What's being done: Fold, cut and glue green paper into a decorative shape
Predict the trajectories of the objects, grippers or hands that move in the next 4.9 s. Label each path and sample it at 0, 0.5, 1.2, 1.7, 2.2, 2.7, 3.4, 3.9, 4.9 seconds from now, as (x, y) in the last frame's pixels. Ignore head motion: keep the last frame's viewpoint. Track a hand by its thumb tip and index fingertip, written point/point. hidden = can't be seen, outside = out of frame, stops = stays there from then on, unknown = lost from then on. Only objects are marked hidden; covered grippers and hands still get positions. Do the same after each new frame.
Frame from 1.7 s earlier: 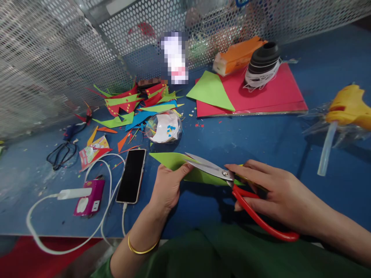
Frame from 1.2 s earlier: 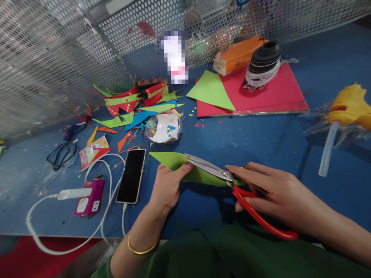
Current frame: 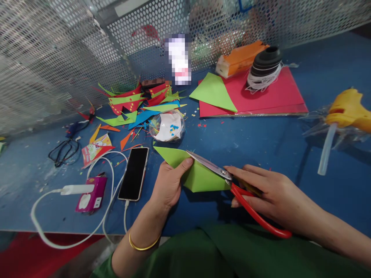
folded green paper triangle: (195, 173) (190, 169) (196, 167) (203, 181) (206, 165) (206, 170) (210, 175) stops
scissors with red and yellow handles: (233, 181) (245, 151) (245, 172) (245, 172) (245, 172) (247, 155) (263, 150) stops
left hand: (195, 158)/(193, 154) (184, 154)/(183, 154) (190, 179)/(182, 166) (176, 182)/(175, 183) (222, 211)/(218, 180) (193, 189)/(209, 178) (204, 199)/(210, 186) (201, 196)/(205, 198) (200, 189)/(196, 196)
right hand: (235, 192)/(221, 169) (252, 159)/(250, 146) (210, 176)/(230, 183) (223, 164)/(230, 175) (220, 163)/(221, 175) (265, 169)/(258, 153) (236, 193)/(220, 184) (226, 190)/(222, 191) (222, 184)/(232, 192)

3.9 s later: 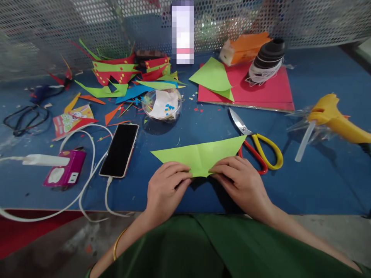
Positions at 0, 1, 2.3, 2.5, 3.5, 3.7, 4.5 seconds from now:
folded green paper triangle: (199, 157) (199, 157) (201, 158) (201, 159) (198, 158) (199, 143) (208, 114)
left hand: (190, 176)/(193, 178) (189, 169)/(184, 176) (199, 192)/(205, 176) (202, 194)/(205, 177) (192, 169)/(200, 174) (193, 148)/(191, 152) (218, 129)/(210, 124)
right hand: (214, 171)/(210, 172) (210, 166)/(219, 173) (231, 172)/(230, 162) (206, 201)/(202, 176) (218, 173)/(211, 165) (225, 168)/(213, 159) (214, 121)/(216, 119)

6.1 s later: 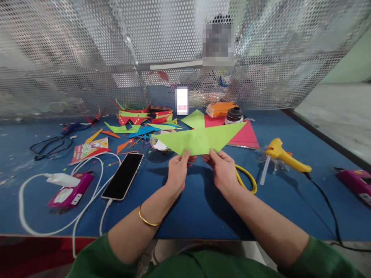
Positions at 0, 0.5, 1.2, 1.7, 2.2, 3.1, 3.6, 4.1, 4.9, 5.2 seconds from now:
folded green paper triangle: (199, 141) (187, 139) (181, 137) (182, 139) (204, 150) (172, 133) (179, 141) stops
scissors with red and yellow handles: (239, 171) (239, 171) (224, 167) (219, 156) (226, 162) (210, 175) (204, 173) stops
left hand: (194, 148)/(194, 155) (191, 149)/(187, 150) (186, 146)/(183, 147) (187, 148)/(186, 149) (207, 162)/(206, 163) (178, 142)/(178, 143) (189, 149)/(189, 149) (190, 150)/(188, 152) (192, 151)/(190, 150) (193, 151)/(190, 150)
right hand: (208, 148)/(208, 151) (218, 144)/(217, 143) (230, 179)/(230, 167) (213, 162)/(213, 157) (213, 158)/(222, 164) (204, 190)/(205, 171) (207, 186)/(205, 189) (206, 186)/(202, 186) (206, 184)/(207, 192) (206, 184)/(206, 192)

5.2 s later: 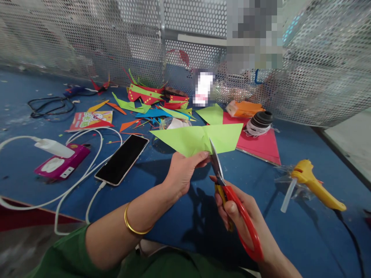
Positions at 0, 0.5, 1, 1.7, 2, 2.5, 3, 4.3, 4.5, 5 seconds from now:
folded green paper triangle: (199, 138) (199, 139) (205, 135) (203, 137) (202, 138) (205, 137) (207, 138) (204, 133) (213, 134) (202, 147)
scissors with red and yellow handles: (223, 185) (222, 184) (224, 186) (223, 187) (223, 188) (222, 190) (222, 189) (238, 181) (236, 181) (231, 190)
left hand: (213, 152)/(207, 150) (213, 152)/(208, 150) (213, 149)/(208, 152) (213, 150)/(208, 151) (212, 150)/(207, 150) (210, 149)/(206, 149) (210, 149)/(206, 149) (177, 118)/(166, 111) (198, 145)/(193, 139) (200, 155)/(198, 149)
right hand: (226, 200)/(217, 204) (225, 199)/(218, 205) (235, 206)/(211, 184) (228, 203)/(216, 204) (223, 203)/(210, 193) (219, 201)/(207, 188) (215, 200)/(207, 191) (228, 191)/(224, 172) (229, 194)/(225, 172) (226, 202)/(219, 183)

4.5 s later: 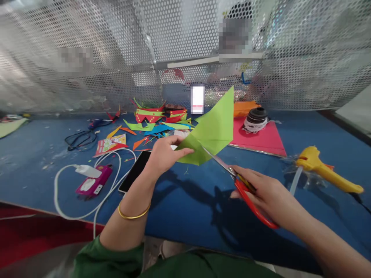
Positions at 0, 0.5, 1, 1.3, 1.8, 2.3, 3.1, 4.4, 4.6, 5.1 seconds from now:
folded green paper triangle: (206, 139) (200, 152) (202, 153) (203, 154) (203, 154) (201, 153) (202, 153) (203, 155) (203, 156) (201, 159)
scissors with red and yellow handles: (237, 177) (230, 179) (228, 179) (227, 179) (225, 181) (223, 181) (223, 184) (221, 183) (221, 183) (218, 183)
left hand: (195, 150)/(191, 146) (199, 158)/(197, 154) (201, 158)/(199, 155) (202, 160)/(201, 157) (202, 161)/(202, 158) (201, 161)/(201, 156) (200, 159)/(199, 156) (202, 161)/(201, 157) stops
right hand: (231, 189)/(226, 171) (230, 197)/(223, 181) (230, 206)/(224, 180) (230, 204)/(223, 182) (229, 200)/(222, 182) (229, 199)/(222, 181) (228, 204)/(223, 184) (225, 198)/(221, 186) (226, 199)/(220, 185) (237, 208)/(223, 193)

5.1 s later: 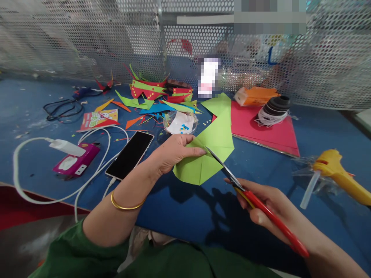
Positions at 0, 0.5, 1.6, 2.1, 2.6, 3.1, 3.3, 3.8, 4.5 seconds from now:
folded green paper triangle: (208, 149) (209, 150) (189, 150) (192, 156) (213, 171) (198, 192) (198, 193) (208, 190) (206, 190)
scissors with red and yellow handles: (243, 190) (240, 189) (246, 191) (245, 162) (255, 158) stops
left hand: (209, 154)/(207, 147) (209, 155)/(208, 148) (200, 142)/(196, 138) (204, 149)/(200, 143) (220, 174)/(214, 161) (199, 195)/(197, 186) (189, 192)/(193, 175) (200, 201)/(199, 200) (199, 198)/(199, 198)
right hand: (249, 216)/(226, 191) (243, 208)/(224, 192) (239, 217)/(233, 182) (245, 171)/(250, 159) (236, 170)/(242, 155) (218, 197)/(211, 191) (219, 204)/(211, 195) (222, 212)/(212, 203) (215, 203)/(212, 204)

